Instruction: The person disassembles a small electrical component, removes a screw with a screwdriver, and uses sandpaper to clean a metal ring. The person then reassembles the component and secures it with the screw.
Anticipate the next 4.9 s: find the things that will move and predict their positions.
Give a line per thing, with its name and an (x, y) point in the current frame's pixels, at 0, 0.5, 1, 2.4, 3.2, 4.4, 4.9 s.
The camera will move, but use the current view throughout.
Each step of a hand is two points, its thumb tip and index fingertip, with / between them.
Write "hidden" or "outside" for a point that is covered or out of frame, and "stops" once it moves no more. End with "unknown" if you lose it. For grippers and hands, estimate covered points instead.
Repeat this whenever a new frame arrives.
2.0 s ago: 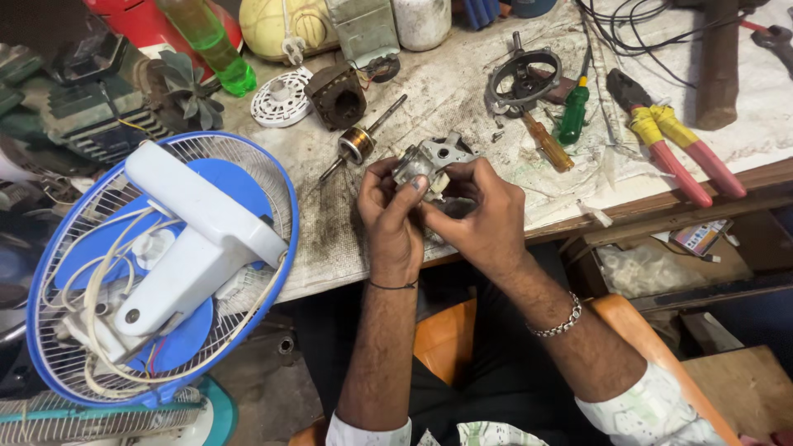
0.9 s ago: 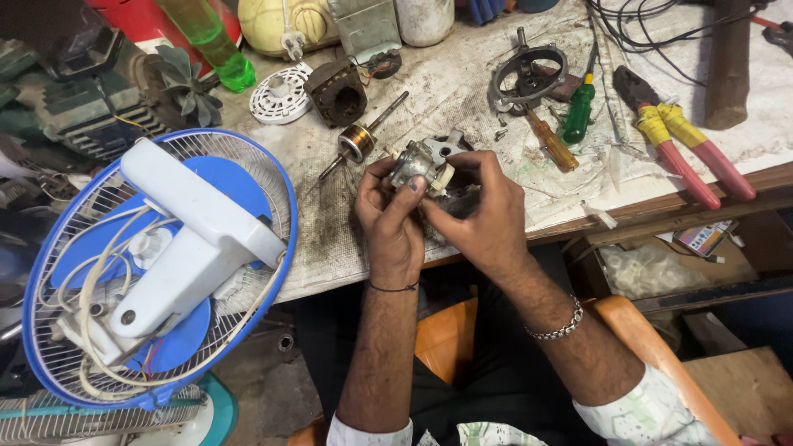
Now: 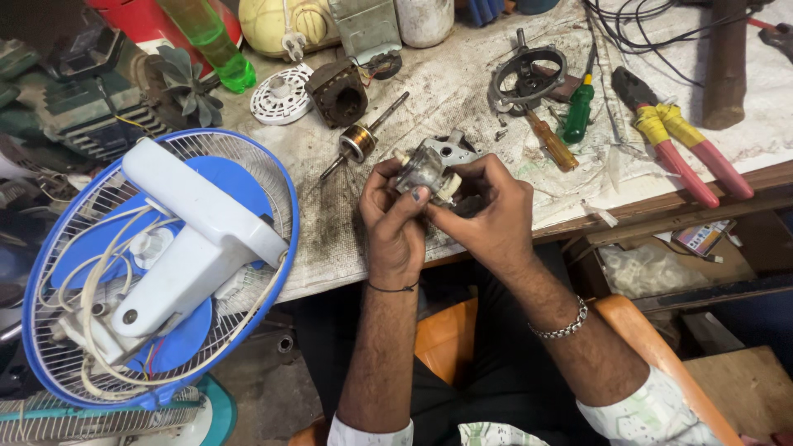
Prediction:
small metal gearbox with white plastic gear: (425, 172) (425, 179) (425, 181) (426, 184) (426, 191) (430, 184) (418, 196)
left hand: (419, 192)/(403, 162) (419, 199)/(403, 162) (420, 202)/(404, 164) (427, 212)/(406, 165) (430, 221)/(405, 167) (421, 209)/(387, 142) (435, 227)/(374, 156)
right hand: (427, 203)/(456, 176) (427, 209)/(463, 182) (430, 212)/(460, 188) (462, 186)/(440, 199) (467, 179)/(435, 204) (440, 218)/(468, 172) (459, 206)/(451, 165)

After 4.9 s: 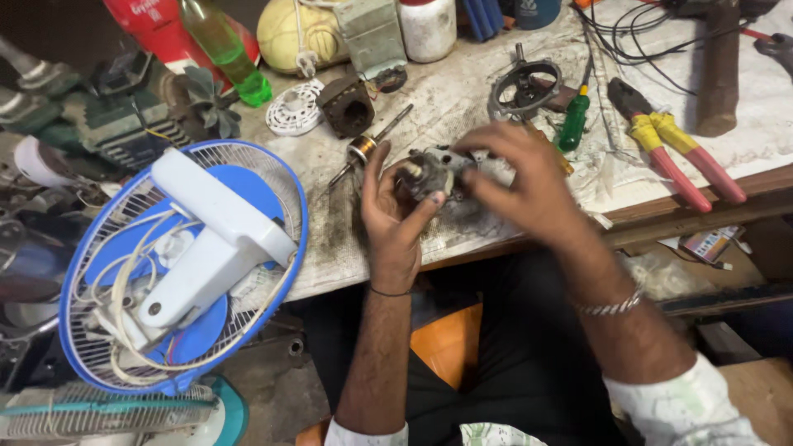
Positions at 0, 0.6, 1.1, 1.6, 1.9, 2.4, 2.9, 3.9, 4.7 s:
small metal gearbox with white plastic gear: (425, 176) (434, 180) (437, 182) (414, 181) (417, 186) (422, 191) (419, 206) (448, 87) (445, 100)
round silver motor end cover: (454, 165) (454, 165) (454, 165) (454, 165) (454, 165) (454, 165) (454, 165) (454, 165) (467, 184)
green-handled screwdriver: (579, 107) (579, 107) (579, 107) (579, 107) (579, 107) (579, 107) (579, 107) (586, 110) (598, 106)
left hand: (440, 200)/(388, 143) (449, 201)/(401, 141) (449, 204)/(403, 141) (410, 196)/(394, 146) (405, 198)/(399, 146) (412, 204)/(404, 145) (403, 222)/(400, 147) (473, 94)/outside (476, 214)/(459, 138)
right hand: (459, 180)/(452, 146) (427, 184)/(443, 172) (425, 167)/(434, 172) (452, 214)/(408, 145) (443, 217)/(413, 157) (445, 218)/(415, 163) (433, 249)/(423, 178) (611, 113)/(608, 92) (616, 121)/(597, 96)

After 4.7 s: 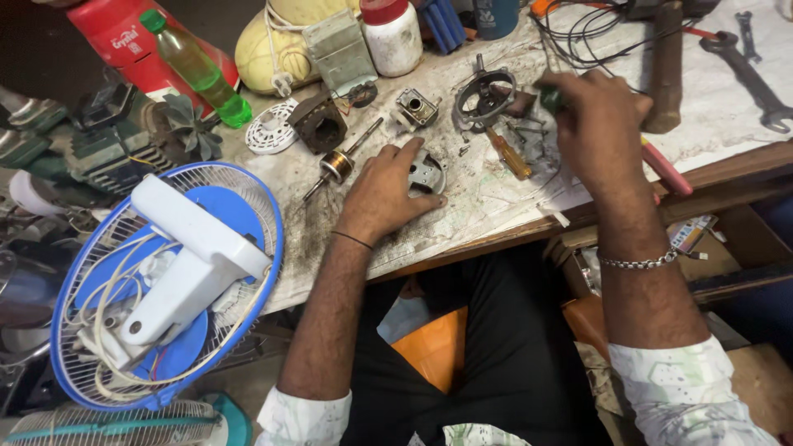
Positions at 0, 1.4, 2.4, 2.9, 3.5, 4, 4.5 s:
round silver motor end cover: (423, 177) (399, 213) (401, 204) (403, 203) (407, 216) (396, 221) (391, 217)
green-handled screwdriver: (551, 99) (446, 153) (432, 158) (414, 168) (385, 194) hidden hidden
left hand: (437, 205)/(416, 136) (426, 240)/(404, 179) (426, 232)/(415, 209) (432, 231)/(412, 214) (428, 238)/(415, 220) (430, 241)/(417, 202) (421, 237)/(406, 186)
right hand: (559, 110)/(538, 88) (455, 154)/(485, 67) (425, 178)/(450, 103) (412, 185)/(416, 124) (393, 112)/(392, 152) (354, 122)/(352, 145) (339, 132)/(351, 166)

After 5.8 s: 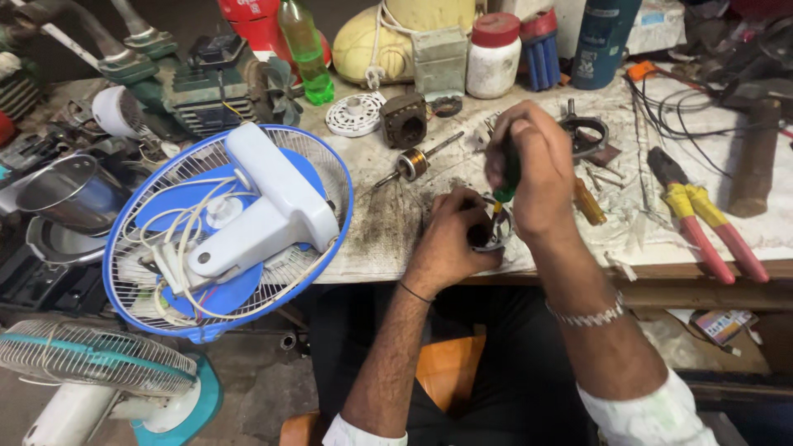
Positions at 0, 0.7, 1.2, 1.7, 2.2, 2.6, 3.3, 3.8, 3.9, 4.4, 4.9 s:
green-handled screwdriver: (506, 183) (498, 194) (481, 193) (483, 177) (494, 177) (511, 179) (498, 173) (506, 171) (510, 171) (498, 174) (497, 178)
right hand: (519, 131)/(499, 148) (505, 153)/(488, 161) (470, 137)/(472, 133) (470, 191)/(463, 133) (486, 199)/(486, 136) (490, 196)/(516, 126) (485, 194)/(491, 130) (492, 189)/(496, 131) (495, 187)/(499, 124) (481, 194)/(487, 136) (487, 199)/(487, 129)

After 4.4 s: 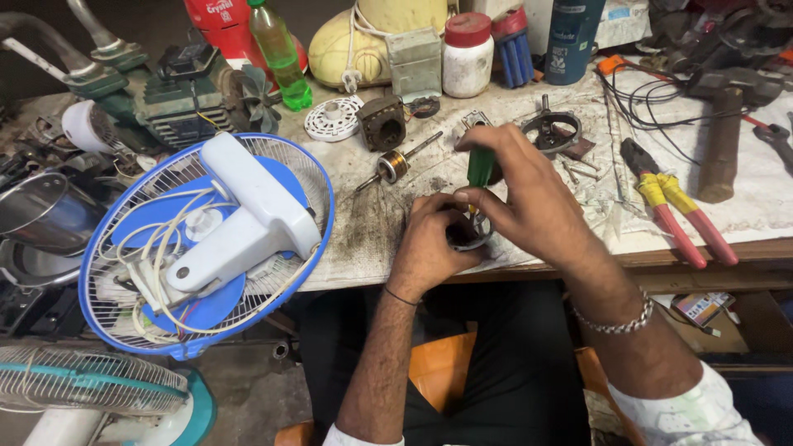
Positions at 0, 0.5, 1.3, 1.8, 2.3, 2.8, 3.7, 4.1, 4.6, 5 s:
green-handled screwdriver: (478, 173) (477, 177) (473, 175) (480, 176) (480, 178) (477, 173) (484, 180) (480, 172) (524, 152) (553, 156)
left hand: (481, 256)/(467, 233) (480, 258)/(465, 232) (479, 259)/(463, 230) (483, 254)/(469, 224) (474, 242)/(465, 231) (472, 242)/(462, 231) (472, 243)/(462, 228) (472, 241)/(462, 227) (462, 238)/(460, 229) (451, 233)/(455, 229)
right hand: (464, 193)/(465, 138) (469, 198)/(465, 131) (460, 196)/(460, 131) (463, 196)/(478, 124) (470, 192)/(473, 125) (466, 196)/(473, 125) (463, 193)/(479, 118) (472, 187)/(480, 124) (526, 155)/(577, 92) (551, 162)/(611, 107)

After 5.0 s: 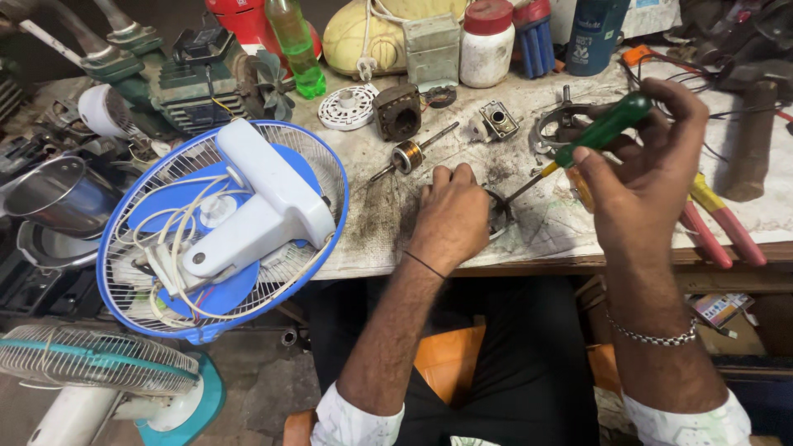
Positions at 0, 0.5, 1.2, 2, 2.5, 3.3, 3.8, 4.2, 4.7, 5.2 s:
round silver motor end cover: (491, 212) (496, 211) (489, 212) (479, 209) (473, 205) stops
green-handled screwdriver: (582, 145) (601, 138) (613, 135) (560, 140) (498, 130) (479, 138) (472, 131) (472, 131) (476, 133) (470, 127)
left hand: (469, 224)/(474, 220) (478, 223)/(482, 219) (480, 218)/(467, 222) (468, 235)/(466, 186) (482, 247)/(463, 194) (487, 246)/(467, 184) stops
right hand: (580, 152)/(648, 94) (598, 145)/(681, 87) (611, 144)/(700, 84) (556, 144)/(618, 85) (497, 135)/(520, 69) (480, 141)/(481, 78) (458, 145)/(462, 78) (459, 144)/(465, 77) (462, 146)/(471, 84) (458, 140)/(462, 77)

